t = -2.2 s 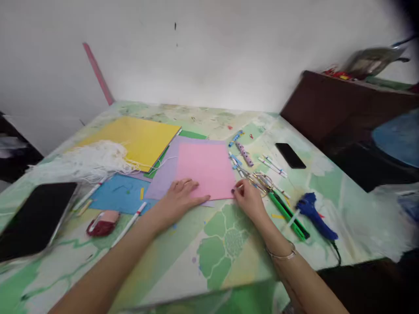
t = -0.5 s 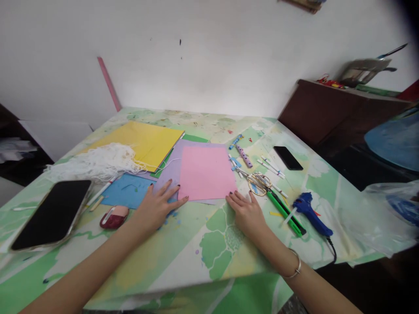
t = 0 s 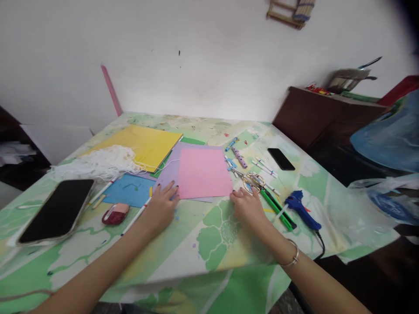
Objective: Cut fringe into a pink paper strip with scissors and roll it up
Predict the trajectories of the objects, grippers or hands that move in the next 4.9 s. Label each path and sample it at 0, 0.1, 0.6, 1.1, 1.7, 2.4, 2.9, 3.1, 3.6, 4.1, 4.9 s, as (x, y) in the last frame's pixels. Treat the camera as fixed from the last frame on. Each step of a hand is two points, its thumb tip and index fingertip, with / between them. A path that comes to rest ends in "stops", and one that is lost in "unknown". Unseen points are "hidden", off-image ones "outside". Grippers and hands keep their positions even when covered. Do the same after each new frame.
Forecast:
green utility knife: (277, 208) (277, 208) (277, 208) (277, 208) (277, 208) (277, 208) (277, 208) (277, 208) (274, 202) (306, 206) (261, 199)
blue hot glue gun: (301, 208) (301, 208) (301, 208) (301, 208) (301, 208) (299, 205) (307, 199) (308, 197) (311, 199) stops
left hand: (172, 202)/(183, 198) (184, 203)/(194, 197) (199, 210)/(203, 201) unknown
right hand: (235, 203)/(227, 198) (225, 202)/(218, 195) (210, 205)/(203, 198) (219, 204)/(213, 200) (237, 202)/(235, 204) (306, 213)/(307, 215) (313, 209)/(313, 209) (313, 206)/(310, 204) (272, 206)/(276, 207) (305, 213)/(304, 208) (271, 201)/(259, 193)

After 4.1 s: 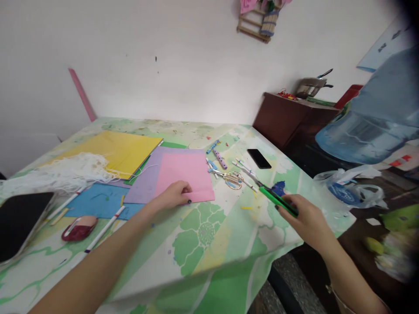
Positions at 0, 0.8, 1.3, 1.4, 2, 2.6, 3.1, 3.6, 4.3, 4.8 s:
green utility knife: (276, 200) (239, 197) (236, 195) (236, 196) (243, 201) (237, 201) (232, 201) (233, 197) stops
left hand: (188, 198)/(190, 195) (206, 193)/(205, 177) (211, 194)/(216, 182) (211, 194)/(217, 182) (211, 193)/(217, 182) (211, 191)/(217, 182) (211, 190)/(217, 181) (213, 187)/(218, 179) stops
right hand: (277, 207)/(277, 203) (249, 199)/(239, 192) (247, 194)/(233, 191) (246, 195)/(232, 192) (254, 201)/(240, 196) (247, 201)/(234, 197) (243, 201)/(230, 197) (244, 197)/(231, 192) (239, 193)/(229, 191) (240, 196)/(229, 193)

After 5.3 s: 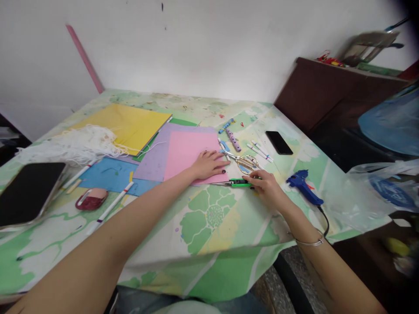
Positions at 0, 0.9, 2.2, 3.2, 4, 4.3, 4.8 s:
green utility knife: (245, 183) (241, 182) (237, 181) (233, 181) (224, 183) (224, 184) (219, 186)
left hand: (225, 171)/(231, 162) (226, 170)/(231, 163) (206, 175)/(213, 163) unknown
right hand: (255, 183)/(241, 178) (251, 182)/(237, 177) (246, 179)/(233, 177) (243, 178)/(229, 177) (235, 182)/(221, 179) (237, 184)/(223, 179) (234, 186)/(218, 181)

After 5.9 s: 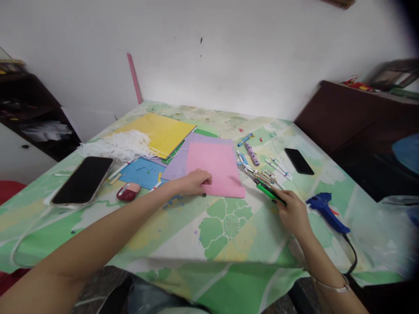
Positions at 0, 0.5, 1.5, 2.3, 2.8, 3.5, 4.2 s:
green utility knife: (270, 193) (240, 194) (230, 196) (230, 197) (227, 198) (223, 199) (221, 202)
left hand: (204, 192)/(208, 187) (211, 186)/(208, 186) (200, 186)/(198, 186) (197, 185)/(198, 185) stops
right hand: (278, 200)/(270, 188) (248, 195)/(236, 187) (242, 197)/(229, 193) (242, 197)/(228, 193) (240, 198)/(228, 194) (237, 201)/(224, 195) (235, 202)/(220, 194)

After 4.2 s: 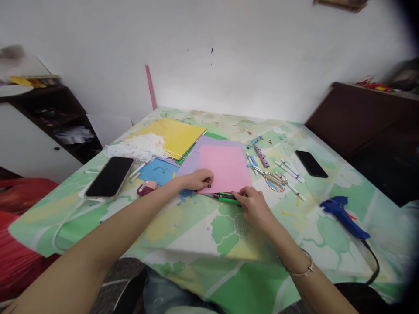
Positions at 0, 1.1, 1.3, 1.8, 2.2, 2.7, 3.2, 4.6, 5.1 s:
pink paper strip: hidden (226, 184) (226, 180) (226, 182) (229, 185) (223, 185) (225, 172) (221, 161) (220, 167)
gold-handled scissors: (270, 178) (270, 178) (270, 178) (270, 178) (270, 178) (270, 178) (268, 176) (246, 185) (244, 185)
green utility knife: (233, 201) (261, 207) (292, 213) (310, 220) stops
left hand: (207, 185)/(209, 185) (211, 184)/(210, 183) (212, 179)/(209, 179) (227, 170)/(223, 166) (228, 165)/(226, 161) (235, 173)/(232, 175) (230, 168)/(227, 169) (221, 161)/(219, 161) (227, 165)/(226, 165)
right hand: (245, 202)/(231, 194) (276, 215)/(260, 202) (307, 221)/(289, 206) (233, 186)/(227, 171) (230, 178)/(231, 181) (231, 175)/(233, 180) (273, 179)/(270, 177) (237, 183)/(244, 191) (235, 182)/(240, 190)

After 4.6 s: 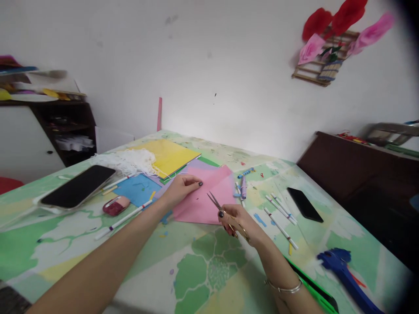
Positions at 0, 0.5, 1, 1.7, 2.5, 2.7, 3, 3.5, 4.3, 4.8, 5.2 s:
pink paper strip: (205, 185) (203, 191) (202, 191) (201, 192) (200, 192) (200, 192) (200, 192) (199, 191) (200, 217) (189, 208) (164, 187)
gold-handled scissors: (226, 215) (225, 215) (225, 214) (225, 214) (224, 212) (224, 212) (223, 212) (223, 211) (225, 209) (252, 195) (268, 193)
left hand: (204, 184)/(203, 185) (209, 189)/(209, 190) (211, 192)/(213, 189) (210, 191)/(213, 184) (209, 190)/(212, 183) (209, 191)/(212, 183) (209, 190)/(212, 183) (209, 190)/(212, 183) (217, 212)/(223, 200) (208, 196)/(210, 191) (171, 172)/(173, 170)
right hand: (217, 212)/(225, 223) (215, 211)/(221, 222) (216, 208)/(220, 219) (216, 207)/(221, 218) (214, 209)/(221, 219) (214, 210)/(222, 220) (213, 210)/(224, 221) (214, 210)/(223, 219) (217, 212)/(220, 209) (242, 198)/(247, 195) (255, 190)/(263, 193)

